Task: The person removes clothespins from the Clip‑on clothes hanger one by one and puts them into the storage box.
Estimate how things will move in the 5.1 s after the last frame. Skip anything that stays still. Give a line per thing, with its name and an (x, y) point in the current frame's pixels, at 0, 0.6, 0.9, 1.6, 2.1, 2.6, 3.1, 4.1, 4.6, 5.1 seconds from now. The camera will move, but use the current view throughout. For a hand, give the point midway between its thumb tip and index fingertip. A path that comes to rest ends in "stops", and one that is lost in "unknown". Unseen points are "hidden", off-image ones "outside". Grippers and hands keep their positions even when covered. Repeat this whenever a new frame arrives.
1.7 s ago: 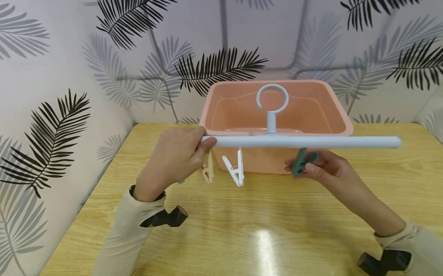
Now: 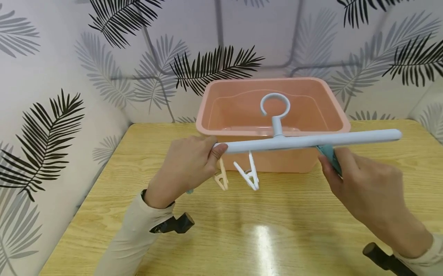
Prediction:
pale blue clip hanger: (278, 143) (279, 142) (281, 141) (284, 137) (287, 143) (282, 137) (272, 134) (265, 140) (260, 144) (257, 148)
dark teal clothespin: (332, 157) (338, 155) (331, 153) (338, 154) (339, 161) (339, 160) (330, 163) (344, 120) (323, 105) (311, 100)
white clothespin: (251, 175) (252, 175) (253, 175) (250, 173) (248, 173) (245, 170) (239, 168) (233, 173) (229, 175) (227, 178)
beige clothespin: (222, 176) (224, 178) (227, 177) (225, 176) (222, 174) (220, 173) (214, 171) (208, 174) (204, 177) (202, 180)
left hand: (219, 151) (219, 153) (220, 152) (219, 148) (216, 145) (215, 144) (209, 144) (206, 147) (200, 151) (199, 153)
right hand: (325, 160) (326, 157) (330, 161) (333, 154) (332, 158) (330, 157) (323, 167) (339, 128) (324, 113) (308, 109)

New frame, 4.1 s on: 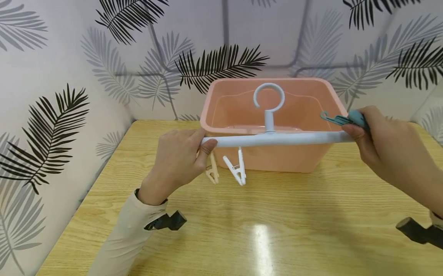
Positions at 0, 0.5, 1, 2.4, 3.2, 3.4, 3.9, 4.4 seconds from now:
pale blue clip hanger: (269, 139) (265, 142) (262, 146) (279, 139) (277, 140) (280, 138) (281, 141) (284, 139)
dark teal clothespin: (350, 120) (328, 104) (315, 100) hidden hidden hidden hidden hidden
white clothespin: (237, 170) (233, 173) (231, 176) (245, 169) (240, 168) (241, 163) (242, 162) (237, 150)
beige clothespin: (213, 171) (208, 174) (206, 177) (219, 170) (211, 152) (209, 148) (208, 155) (203, 149)
left hand: (211, 144) (205, 148) (203, 151) (216, 144) (222, 143) (236, 162) (244, 158) (240, 150)
right hand: (344, 128) (329, 113) (313, 109) (309, 144) (313, 147) (314, 147) (319, 151) (319, 150)

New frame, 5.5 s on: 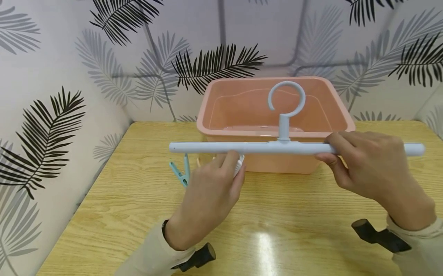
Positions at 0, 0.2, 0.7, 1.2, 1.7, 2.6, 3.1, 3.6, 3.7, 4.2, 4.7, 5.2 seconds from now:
pale blue clip hanger: (283, 147) (283, 150) (287, 142) (290, 141) (300, 149) (304, 158) (306, 167) (307, 171) stops
white clothespin: (239, 163) (240, 167) (237, 162) (232, 159) (225, 144) (219, 116) (224, 98) (226, 92) (227, 93) (237, 93) (234, 99) (233, 109)
beige clothespin: (199, 162) (198, 166) (210, 158) (208, 155) (230, 174) (234, 186) (238, 193) (239, 199) (239, 200) (238, 202) stops
light turquoise clothespin: (183, 176) (181, 181) (187, 167) (189, 162) (195, 170) (207, 185) (210, 193) (212, 199) (211, 199) (211, 202) stops
left hand: (240, 165) (241, 167) (240, 164) (231, 164) (223, 148) (215, 125) (219, 109) (224, 102) (226, 102) (236, 101) (232, 106) (233, 115)
right hand: (322, 153) (320, 153) (324, 150) (326, 149) (336, 155) (338, 163) (339, 168) (339, 172) stops

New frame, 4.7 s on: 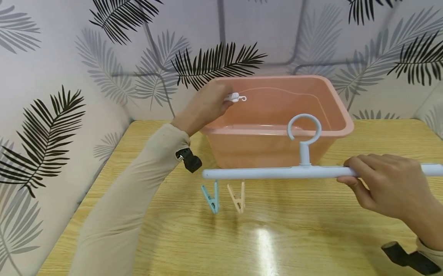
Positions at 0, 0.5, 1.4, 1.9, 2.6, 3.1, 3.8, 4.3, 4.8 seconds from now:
pale blue clip hanger: (305, 172) (304, 172) (302, 172) (302, 169) (304, 156) (309, 147) (304, 143) (303, 145) (305, 148)
white clothespin: (234, 97) (233, 108) hidden hidden hidden hidden hidden hidden hidden
beige clothespin: (239, 200) (238, 201) (237, 202) (236, 198) (236, 185) (238, 175) (231, 167) (230, 169) (220, 166)
light turquoise clothespin: (213, 201) (212, 201) (211, 202) (210, 199) (208, 184) (210, 174) (198, 165) (195, 165) (194, 163)
left hand: (232, 105) (233, 114) (231, 113) (226, 120) (211, 135) (203, 139) (231, 172) (232, 170) (225, 163)
right hand: (338, 172) (337, 173) (335, 172) (335, 170) (338, 159) (344, 153) (340, 148) (338, 149) (338, 152)

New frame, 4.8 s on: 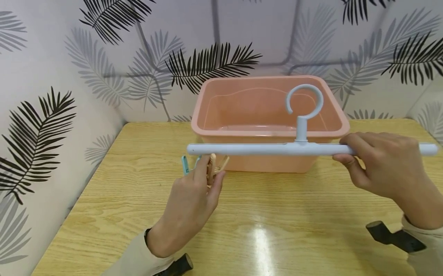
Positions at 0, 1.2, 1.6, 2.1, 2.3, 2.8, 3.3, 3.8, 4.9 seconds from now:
pale blue clip hanger: (301, 149) (290, 150) (292, 150) (290, 152) (293, 151) (294, 154) (301, 162) (308, 167) (315, 170)
beige clothespin: (216, 168) (213, 162) (215, 164) (208, 156) (199, 141) (196, 114) (211, 109) (217, 103) (227, 112)
light turquoise clothespin: (188, 166) (183, 166) (183, 162) (194, 183) (191, 178) (193, 181) (200, 188) (207, 192) (215, 194)
left hand: (220, 165) (213, 173) (212, 170) (201, 159) (195, 144) (195, 122) (206, 119) (212, 113) (223, 117)
right hand: (335, 152) (327, 158) (328, 158) (325, 158) (328, 157) (329, 161) (336, 166) (343, 171) (348, 173)

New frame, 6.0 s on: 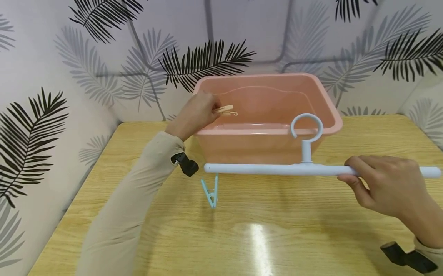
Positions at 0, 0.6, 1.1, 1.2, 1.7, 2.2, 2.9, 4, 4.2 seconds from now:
pale blue clip hanger: (307, 169) (305, 170) (305, 167) (304, 167) (296, 163) (292, 159) (289, 154) stops
light turquoise clothespin: (212, 194) (211, 195) (209, 194) (207, 193) (200, 192) (193, 189) (185, 183) (178, 175) (176, 176)
left hand: (221, 116) (220, 114) (211, 104) (207, 106) (191, 133) (187, 158) (199, 176) (188, 175) (188, 174)
right hand: (339, 172) (337, 173) (336, 170) (335, 170) (329, 166) (325, 162) (322, 158) stops

